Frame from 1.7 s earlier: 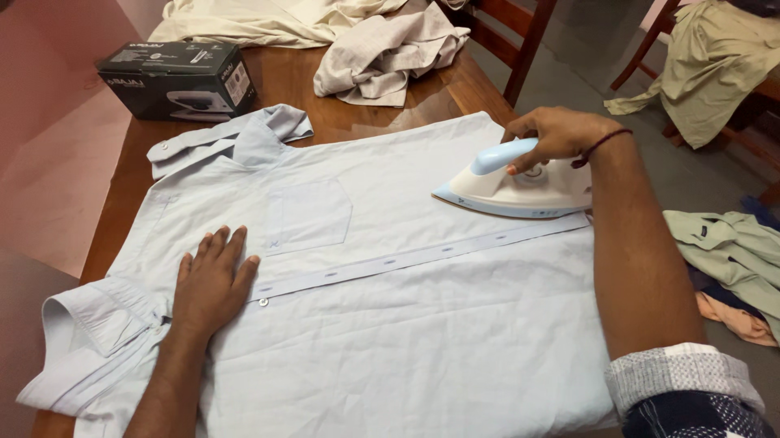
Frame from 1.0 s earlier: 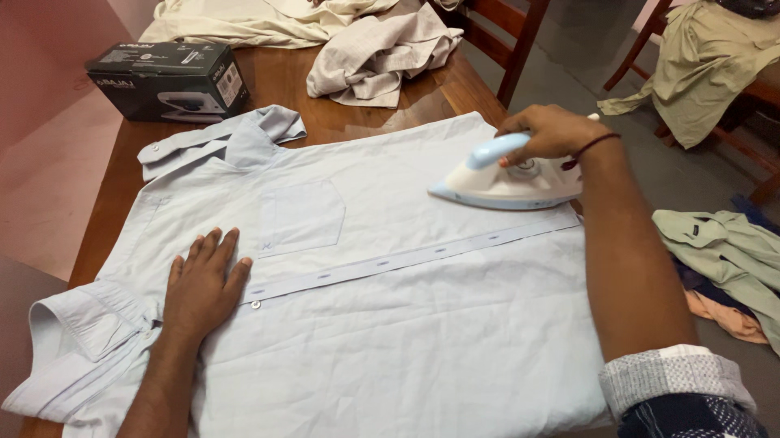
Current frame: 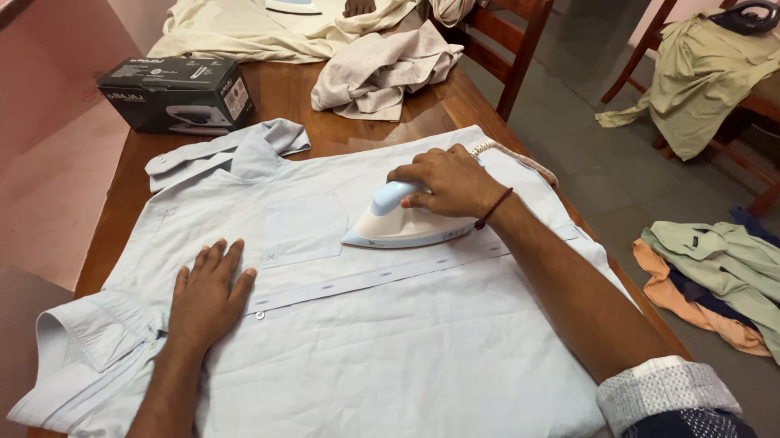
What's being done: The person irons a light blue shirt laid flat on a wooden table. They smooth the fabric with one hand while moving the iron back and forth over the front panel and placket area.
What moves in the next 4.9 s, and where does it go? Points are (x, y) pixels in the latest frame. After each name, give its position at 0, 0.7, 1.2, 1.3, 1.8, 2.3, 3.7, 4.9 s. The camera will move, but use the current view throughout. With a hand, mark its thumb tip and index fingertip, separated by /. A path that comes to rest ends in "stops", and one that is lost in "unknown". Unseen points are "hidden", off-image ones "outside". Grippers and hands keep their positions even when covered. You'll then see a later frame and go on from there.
white and light blue iron: (412, 218) (431, 205) (455, 191) (456, 186) (469, 207) (477, 181) (467, 184) (331, 210)
left hand: (251, 272)/(238, 240) (253, 273)/(238, 242) (252, 272)/(239, 241) (252, 272)/(239, 241) (254, 272)/(240, 241) (253, 274)/(239, 242) (238, 273)/(219, 243) (214, 276)/(215, 249)
right hand: (405, 211)/(392, 186) (422, 194)/(419, 170) (444, 182)/(441, 158) (441, 174)/(446, 152) (468, 198)/(453, 175) (459, 163)/(477, 147) (450, 164)/(461, 144) (299, 193)/(314, 176)

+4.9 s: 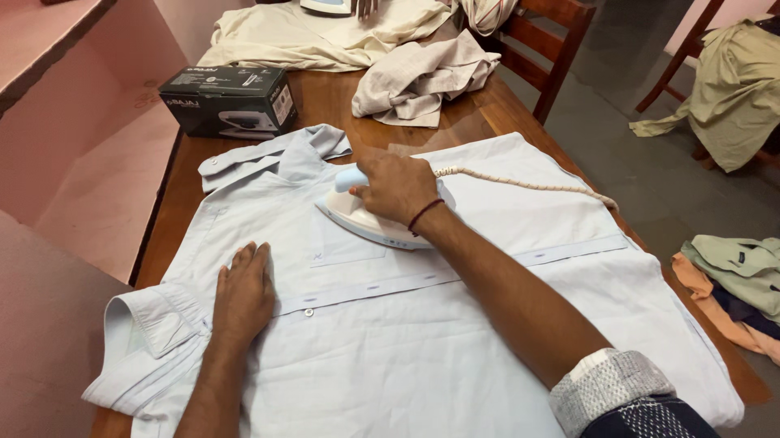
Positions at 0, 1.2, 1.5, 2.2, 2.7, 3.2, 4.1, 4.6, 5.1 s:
white and light blue iron: (379, 211) (402, 241) (409, 217) (431, 216) (437, 214) (447, 208) (469, 203) (479, 187) (498, 186)
right hand: (351, 193)/(364, 178) (390, 235)/(384, 208) (389, 204)/(398, 183) (414, 207)/(418, 181) (423, 205)/(425, 179) (433, 196)/(438, 173) (458, 192)/(457, 169) (458, 166)/(469, 146) (478, 161)/(491, 141)

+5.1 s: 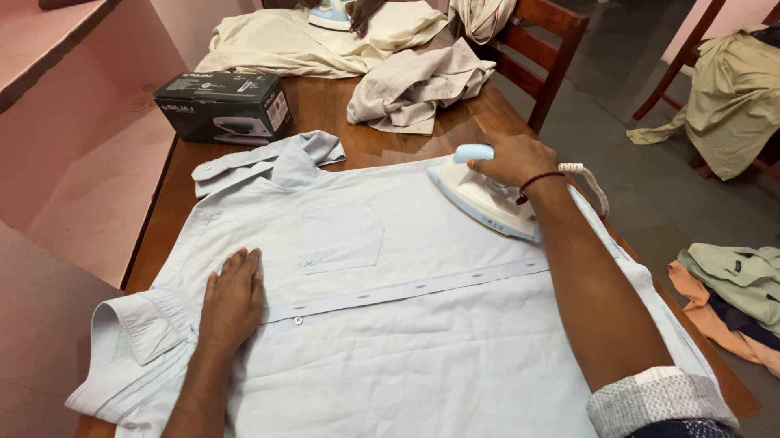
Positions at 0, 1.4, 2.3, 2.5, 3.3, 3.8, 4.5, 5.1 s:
white and light blue iron: (490, 195) (354, 250) (415, 237) (439, 230) (517, 219) (546, 213) (534, 210) (351, 241)
right hand: (469, 169)/(483, 149) (321, 222)/(329, 204) (387, 198)/(399, 180) (412, 192)/(423, 175) (495, 177)/(505, 156) (528, 172)/(536, 151) (506, 167)/(516, 151) (320, 203)/(330, 189)

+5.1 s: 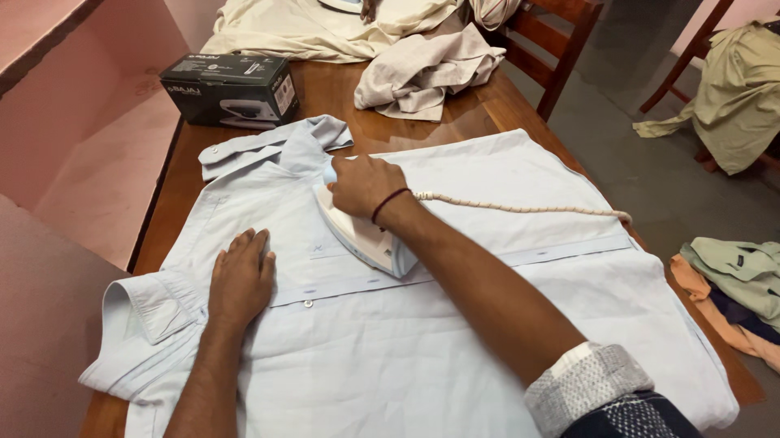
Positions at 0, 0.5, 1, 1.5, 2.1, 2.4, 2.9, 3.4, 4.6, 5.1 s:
white and light blue iron: (362, 224) (421, 199) (480, 186) (516, 182) (545, 187) (548, 197) (470, 202) (384, 232) (429, 224) (435, 222)
left hand: (271, 255)/(263, 231) (270, 255)/(263, 232) (270, 254)/(263, 230) (270, 253)/(264, 231) (271, 253)/(266, 230) (279, 251)/(269, 226) (338, 267)/(317, 228) (292, 263)/(273, 234) outside/(388, 390) (286, 396)/(255, 344)
right hand: (332, 185)/(342, 172) (397, 157)/(406, 144) (459, 143)/(471, 133) (501, 141)/(511, 131) (533, 143)/(545, 134) (531, 159)/(533, 138) (446, 177)/(438, 151) (359, 211)/(345, 186) (410, 212)/(389, 184) (414, 205)/(400, 180)

